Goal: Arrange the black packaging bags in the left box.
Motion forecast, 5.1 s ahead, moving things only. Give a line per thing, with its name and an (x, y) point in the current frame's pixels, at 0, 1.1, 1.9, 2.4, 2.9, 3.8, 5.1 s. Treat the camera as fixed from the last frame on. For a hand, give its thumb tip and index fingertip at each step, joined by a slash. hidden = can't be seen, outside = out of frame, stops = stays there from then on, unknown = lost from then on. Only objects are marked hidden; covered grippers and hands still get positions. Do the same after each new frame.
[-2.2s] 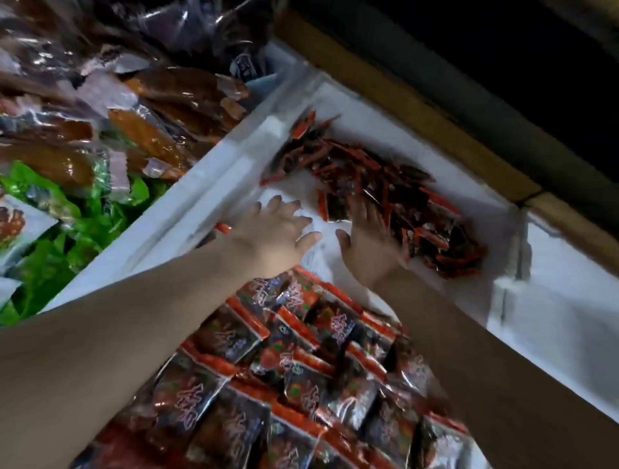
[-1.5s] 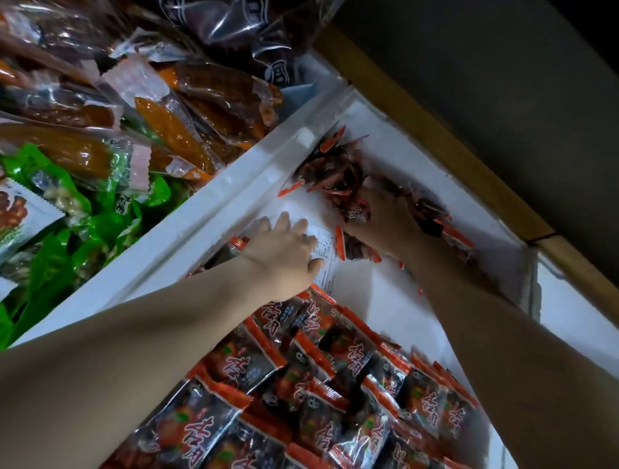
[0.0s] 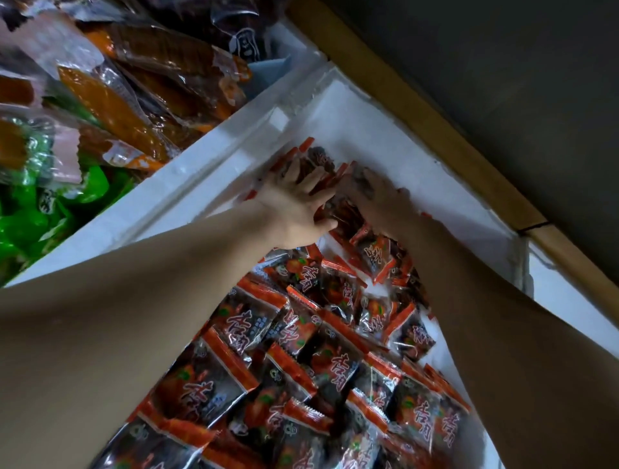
heap of black and red snack packets: (353, 222) (366, 243) (369, 254) stops
black and red snack packet: hidden hidden hidden (316, 261) (310, 353) outside outside
black and red snack packet: hidden hidden (415, 273) (452, 317) (410, 390) outside outside
left hand: (335, 216)/(336, 180) (383, 276)/(384, 249) (405, 270)/(405, 271) (336, 266)/(350, 290) (380, 409)/(342, 365) outside outside
right hand: (348, 185)/(362, 168) (384, 263)/(390, 241) (429, 290)/(429, 264) (487, 356)/(502, 318) (483, 451)/outside outside unknown

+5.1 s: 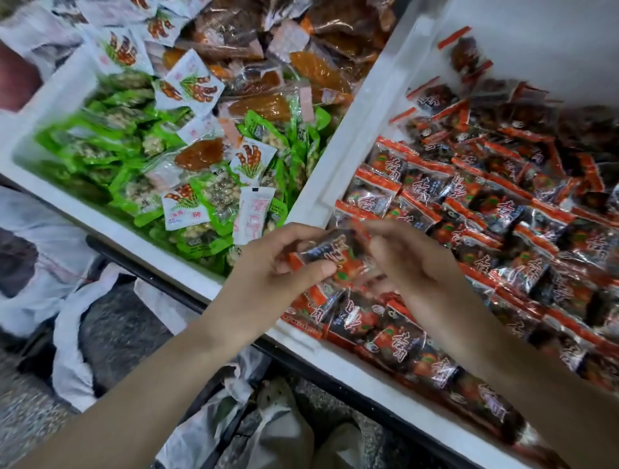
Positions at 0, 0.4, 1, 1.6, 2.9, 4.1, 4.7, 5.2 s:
black and red snack packet: (314, 259) (337, 295) (331, 305) (342, 294) (333, 295) stops
black and red snack packet: (346, 256) (368, 293) (363, 319) (355, 329) (357, 319) stops
black and red snack packet: hidden hidden hidden hidden (435, 123) (408, 283) (389, 323) (377, 322)
black and red snack packet: hidden hidden hidden hidden (529, 114) (503, 336) (466, 367) (485, 377)
left hand: (338, 269)/(342, 242) (370, 281)/(360, 249) (312, 335)/(332, 281) (345, 301)/(347, 263) (448, 134)/(449, 111) (505, 314)/(462, 292) (459, 351)/(436, 313) (423, 353)/(437, 332)
right hand: (364, 246)/(350, 240) (373, 324)/(370, 288) (373, 288)/(363, 272) (370, 330)/(362, 305) (528, 112)/(523, 89) (499, 326)/(515, 339) (467, 344)/(482, 323) (463, 347)/(468, 284)

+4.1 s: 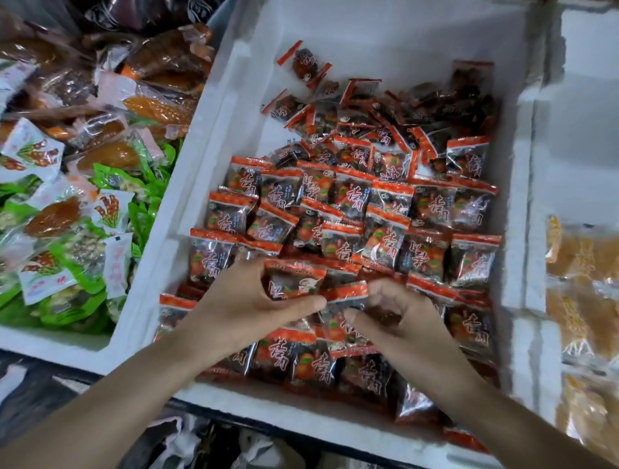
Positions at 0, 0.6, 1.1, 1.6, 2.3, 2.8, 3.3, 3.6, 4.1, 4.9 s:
black and red snack packet: (293, 288) (278, 335) (270, 338) (276, 326) (282, 355) (279, 361) (271, 351) stops
black and red snack packet: (346, 319) (322, 360) (312, 368) (304, 379) (319, 363) (318, 367) (321, 362) stops
black and red snack packet: hidden hidden hidden hidden hidden hidden hidden (298, 141) (296, 113) (400, 230)
black and red snack packet: hidden hidden hidden hidden hidden hidden hidden (352, 121) (354, 100) (437, 275)
left hand: (330, 300)/(308, 286) (299, 347)/(280, 316) (279, 358)/(286, 333) (277, 339)/(281, 315) (258, 394)/(288, 328) (282, 367)/(287, 319) (318, 156)/(309, 131) (300, 165)/(298, 133) (320, 128)/(289, 73) (415, 252)/(399, 200)
right hand: (345, 310)/(362, 318) (326, 335)/(335, 311) (301, 343)/(297, 280) (277, 354)/(289, 307) (318, 342)/(305, 308) (334, 373)/(316, 342) (362, 141)/(361, 110) (350, 130)/(346, 104) (355, 103)/(356, 94) (429, 260)/(434, 231)

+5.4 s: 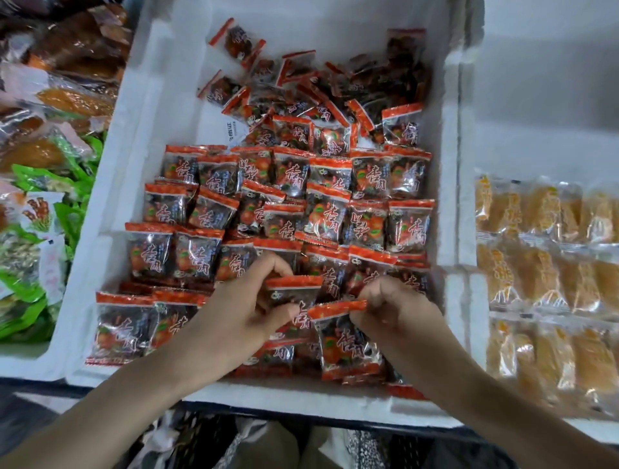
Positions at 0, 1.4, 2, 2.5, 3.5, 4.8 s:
black and red snack packet: (293, 308) (316, 351) stops
black and red snack packet: (346, 338) (370, 353) stops
black and red snack packet: (292, 133) (292, 133) (260, 127) (263, 130) (314, 254) (365, 272)
black and red snack packet: (334, 141) (334, 141) (330, 135) (333, 97) (360, 265) (404, 277)
left hand: (306, 303)/(304, 283) (306, 249)/(310, 222) (274, 145)/(240, 119) (272, 147)/(243, 125) (323, 245)/(320, 230) (378, 262)/(388, 225)
right hand: (351, 311)/(362, 319) (361, 240)/(354, 213) (327, 142)/(316, 115) (321, 106)/(325, 70) (356, 251)/(352, 222) (406, 295)/(401, 247)

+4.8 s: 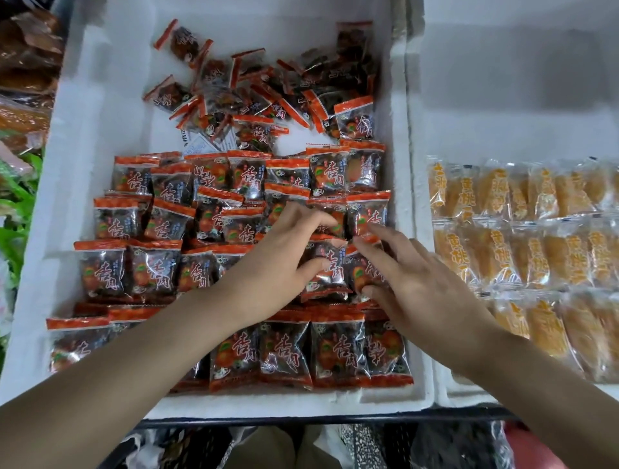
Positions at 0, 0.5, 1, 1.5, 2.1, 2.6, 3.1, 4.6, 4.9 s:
black and red snack packet: (326, 268) (331, 276) (338, 270) (337, 282) stops
black and red snack packet: hidden hidden hidden hidden hidden (223, 110) (237, 105) (238, 271) (242, 275)
black and red snack packet: hidden hidden hidden hidden hidden (262, 105) (280, 105) (285, 269) (286, 269)
left hand: (337, 258)/(344, 220) (331, 302)/(328, 247) (334, 282)/(334, 235) (340, 310)/(349, 260) (266, 147)/(255, 119) (225, 109)/(213, 95) (249, 108)/(214, 90) (240, 296)/(253, 231) (243, 307)/(255, 244)
right hand: (368, 287)/(361, 239) (374, 295)/(372, 245) (371, 294)/(373, 249) (375, 304)/(369, 256) (299, 146)/(293, 120) (237, 144)/(250, 97) (272, 123)/(277, 72) (282, 320)/(271, 249) (288, 322)/(275, 247)

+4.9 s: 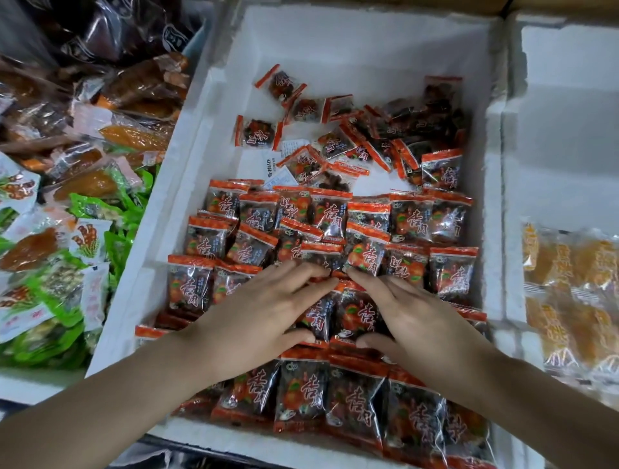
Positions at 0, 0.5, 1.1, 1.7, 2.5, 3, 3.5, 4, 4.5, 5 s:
black and red snack packet: (258, 132) (258, 132) (271, 138) (240, 128) (221, 287) (238, 294) (269, 304) stops
black and red snack packet: (305, 165) (305, 165) (302, 161) (302, 130) (263, 299) (273, 301) (314, 330) stops
black and red snack packet: hidden hidden hidden hidden hidden hidden (321, 138) (344, 139) (324, 121) (299, 141)
black and red snack packet: hidden hidden hidden hidden hidden hidden hidden (387, 148) (385, 125) (330, 136)
left hand: (315, 346)/(333, 282) (278, 178)/(279, 146) (270, 149)/(258, 117) (246, 135)/(233, 114) (223, 274)/(226, 250) (224, 312)/(232, 256) (298, 192)/(300, 158) (343, 160)/(331, 124) (322, 123)/(313, 113) (318, 154)/(316, 133)
right hand: (357, 371)/(351, 288) (327, 175)/(321, 145) (294, 178)/(293, 130) (283, 135)/(295, 110) (240, 326)/(238, 270) (269, 350)/(270, 289) (356, 188)/(356, 157) (379, 169)/(387, 125) (372, 119)/(379, 98) (329, 130)/(335, 127)

